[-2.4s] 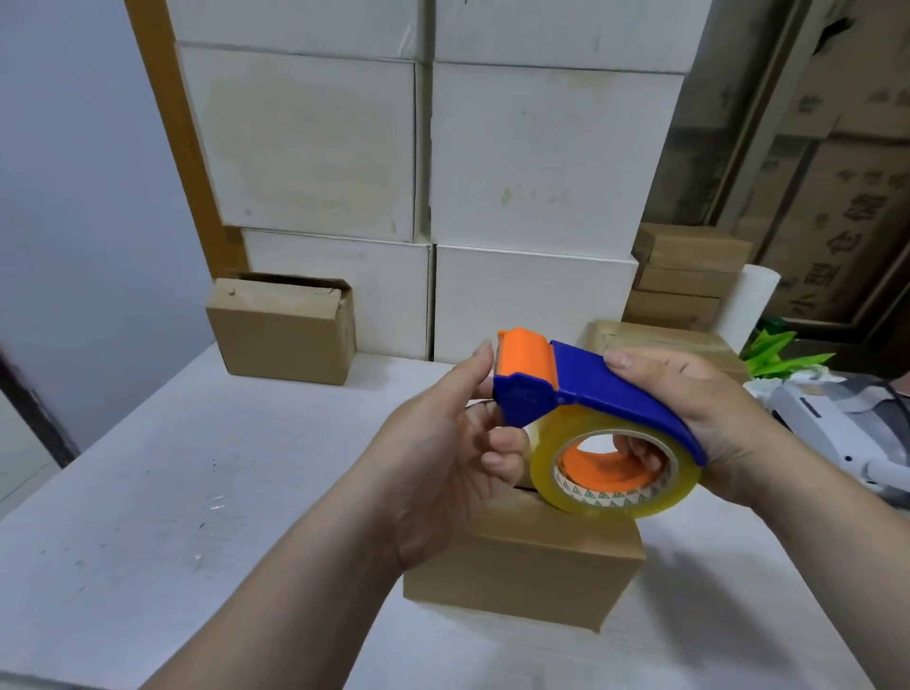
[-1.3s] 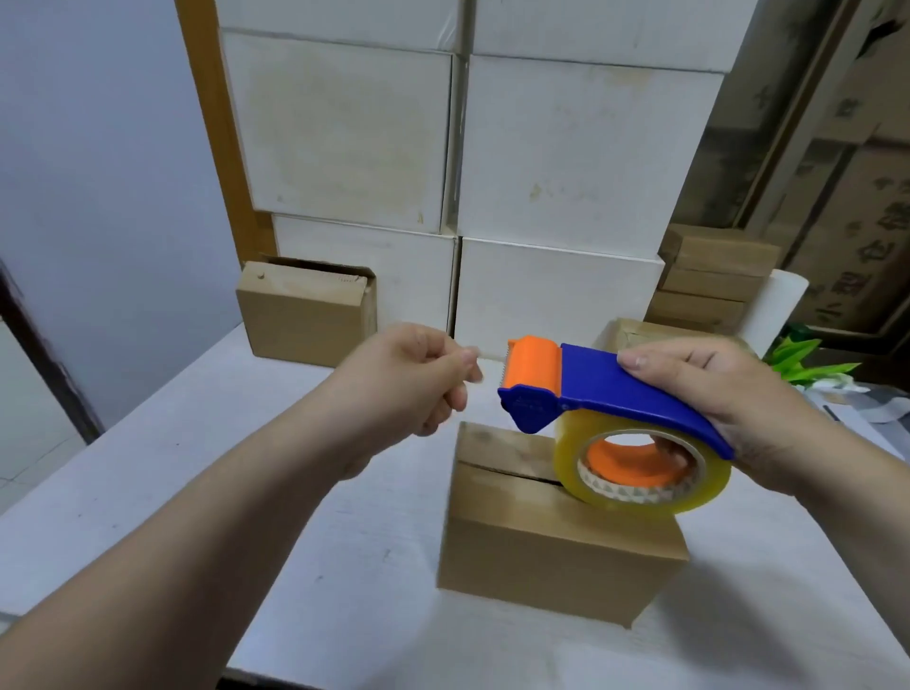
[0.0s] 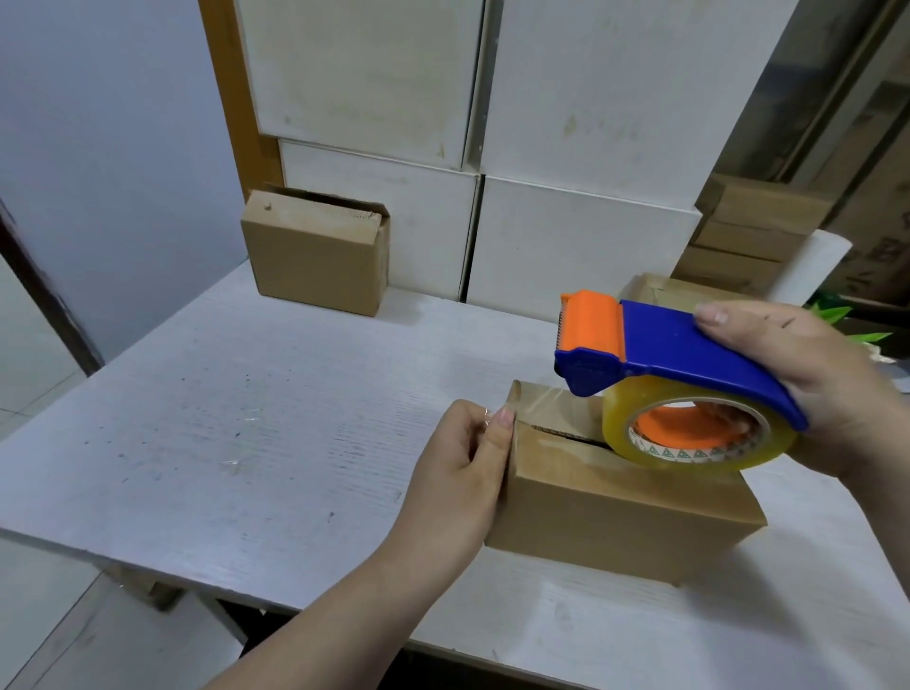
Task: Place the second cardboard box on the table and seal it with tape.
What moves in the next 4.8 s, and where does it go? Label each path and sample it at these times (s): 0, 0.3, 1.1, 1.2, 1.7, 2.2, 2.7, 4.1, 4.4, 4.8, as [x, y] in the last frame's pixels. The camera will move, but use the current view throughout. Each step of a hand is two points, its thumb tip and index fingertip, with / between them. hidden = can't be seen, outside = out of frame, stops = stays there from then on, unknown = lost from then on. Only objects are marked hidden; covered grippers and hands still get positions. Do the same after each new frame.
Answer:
blue and orange tape dispenser: [677, 381] [680, 381] [690, 372] [706, 379] [757, 404] [847, 455] [794, 456] [851, 503] [859, 489] [847, 489]
small brown cardboard box: [614, 491] [614, 491] [643, 489] [645, 488] [648, 491] [618, 476] [588, 472] [601, 470] [592, 470] [583, 474]
left hand: [506, 403]/[507, 441] [493, 416]/[498, 388] [590, 493]/[568, 380] [590, 493]/[568, 382] [585, 500]/[565, 387] [552, 497]/[546, 387] [579, 518]/[582, 390] [642, 521]/[620, 388] stops
right hand: [746, 319]/[662, 332] [697, 316]/[661, 345] [685, 296]/[643, 331] [685, 295]/[651, 334] [713, 323]/[676, 361] [828, 380]/[750, 416] [744, 379]/[716, 418] [775, 444]/[770, 475] [723, 425]/[756, 454] [713, 415]/[756, 427]

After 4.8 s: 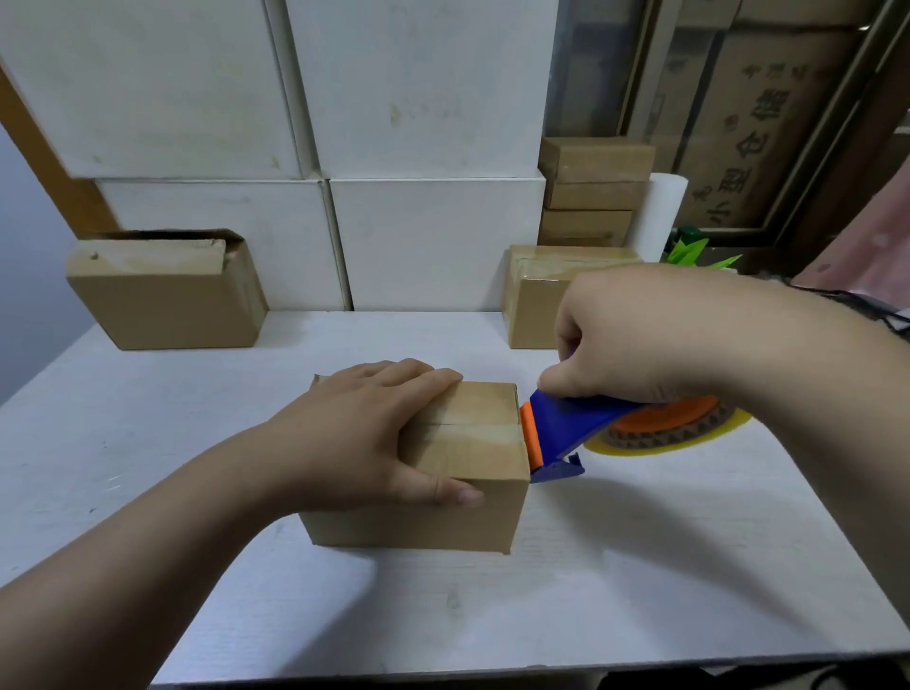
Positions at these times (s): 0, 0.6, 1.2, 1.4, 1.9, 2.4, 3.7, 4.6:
blue and orange tape dispenser: [633, 420] [584, 424] [643, 483] [640, 478] [664, 487] [664, 487] [546, 366] hidden
small brown cardboard box: [418, 464] [412, 464] [418, 456] [417, 459] [409, 463] [425, 455] [434, 446] [434, 446]
left hand: [478, 498]/[468, 372] [478, 495]/[464, 364] [488, 483]/[457, 351] [485, 483]/[455, 349] [474, 437]/[444, 344] [451, 510]/[445, 440] [426, 287]/[436, 324] unknown
right hand: [536, 374]/[580, 376] [548, 387]/[574, 381] [601, 501]/[628, 472] [610, 514]/[639, 472] [453, 347]/[451, 341] [464, 336]/[462, 359] [654, 313]/[543, 350] unknown

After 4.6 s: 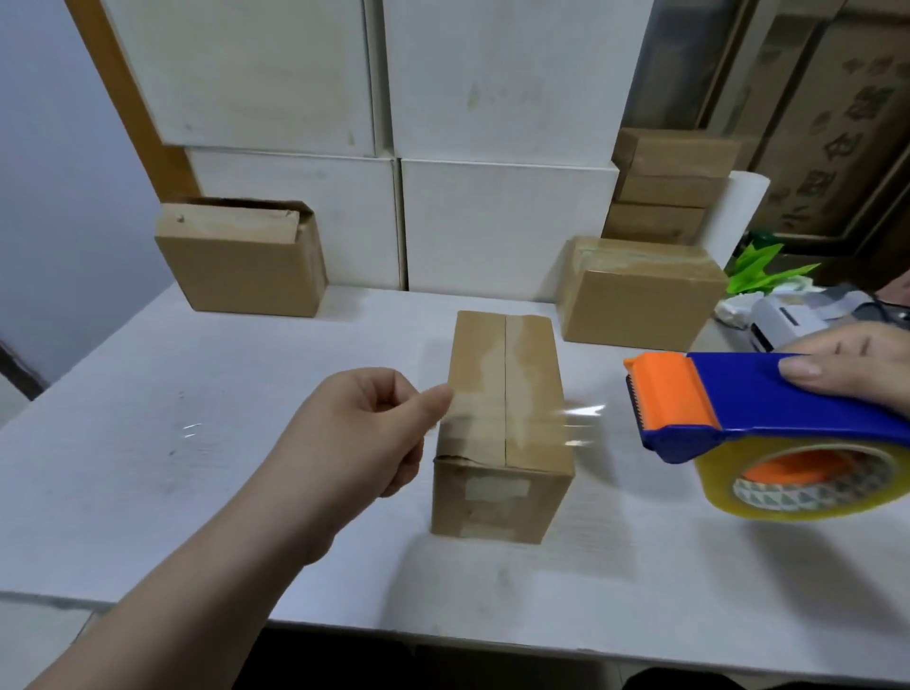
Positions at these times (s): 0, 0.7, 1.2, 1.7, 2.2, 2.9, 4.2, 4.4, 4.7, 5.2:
blue and orange tape dispenser: hidden [744, 465] [704, 470] [699, 468] [709, 449] [714, 321] [656, 298] [696, 320] [726, 332] [720, 344]
small brown cardboard box: [503, 427] [503, 427] [503, 427] [503, 427] [501, 421] [504, 439] [508, 461] stops

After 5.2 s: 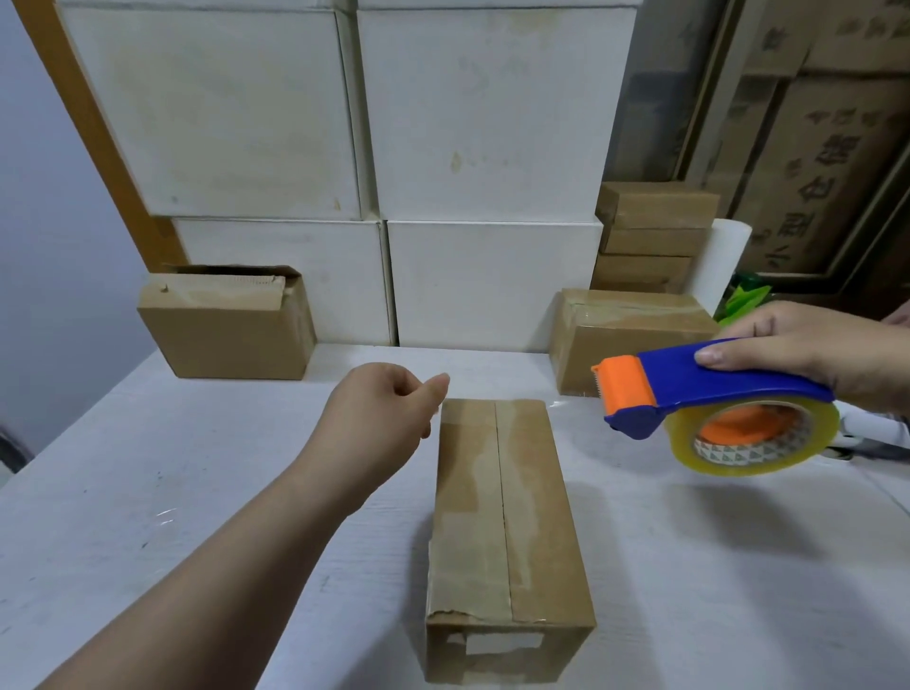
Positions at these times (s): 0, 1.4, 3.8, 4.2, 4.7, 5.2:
blue and orange tape dispenser: [719, 407] [656, 401] [618, 588] stops
small brown cardboard box: [505, 543] [506, 540] hidden [642, 279] [701, 329] [657, 395]
left hand: [439, 370]/[429, 416] [438, 422]/[462, 434] unknown
right hand: [701, 350]/[683, 388] [570, 379]/[621, 387] unknown

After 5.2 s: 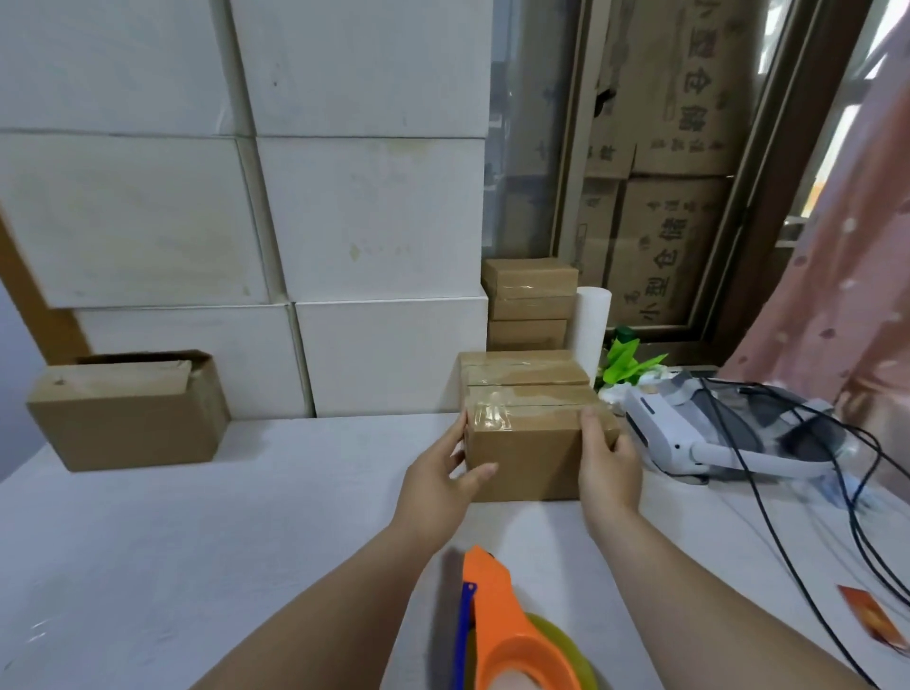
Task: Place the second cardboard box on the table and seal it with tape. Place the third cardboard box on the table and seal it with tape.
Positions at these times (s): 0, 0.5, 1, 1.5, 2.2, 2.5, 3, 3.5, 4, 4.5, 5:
blue and orange tape dispenser: [518, 643] [518, 643] [518, 643] [518, 643] [518, 643] [518, 643] [518, 643] [518, 643] [518, 643] [498, 666] [552, 512]
small brown cardboard box: [537, 444] [539, 443] [494, 446] stops
brown cardboard box with frayed flaps: [128, 413] [128, 413] [128, 413] [118, 407] [146, 413] [152, 410] [148, 414] [265, 489] [334, 588] [339, 588] [351, 591]
left hand: [492, 463]/[467, 406] [501, 483]/[477, 429] [333, 468]/[322, 460] [67, 426]/[61, 418] [149, 387]/[113, 348] [144, 397]/[123, 367] [146, 405]/[118, 371] [249, 504]/[239, 452] [309, 624]/[297, 550] [294, 623]/[306, 531] [309, 627]/[323, 528]
right hand: [592, 408]/[590, 417] [620, 405]/[601, 404] [520, 336]/[526, 337] [90, 472]/[120, 409] [134, 421]/[167, 351] [151, 413]/[176, 369] [173, 403]/[181, 369] [292, 493]/[301, 436] [379, 629]/[386, 554] outside/[489, 634] [485, 526]/[537, 456]

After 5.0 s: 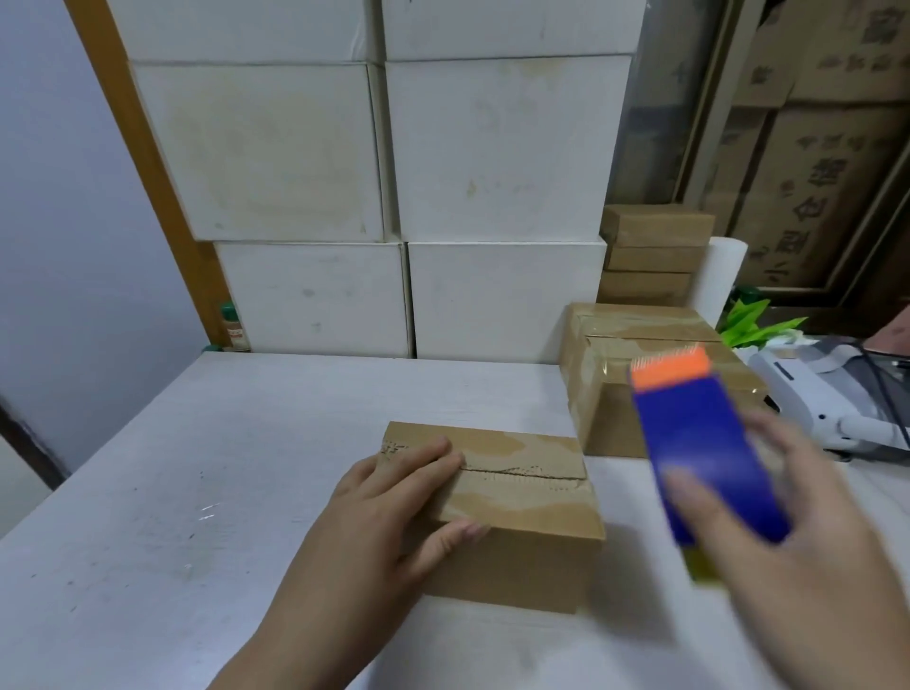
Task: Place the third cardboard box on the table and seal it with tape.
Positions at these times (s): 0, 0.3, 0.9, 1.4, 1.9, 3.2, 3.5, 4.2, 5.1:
blue and orange tape dispenser: [708, 462] [650, 321] [589, 410] [585, 412] [583, 412] hidden hidden hidden [581, 428]
brown cardboard box with frayed flaps: [489, 514] [528, 515] [529, 517] stops
left hand: [477, 535]/[467, 452] [533, 534]/[510, 455] [536, 529]/[500, 459] [492, 331]/[511, 385] [450, 377]/[478, 402] unknown
right hand: [654, 464]/[720, 398] [707, 257]/[645, 278] [591, 325]/[575, 354] [592, 334]/[572, 366] [588, 339]/[569, 371] unknown

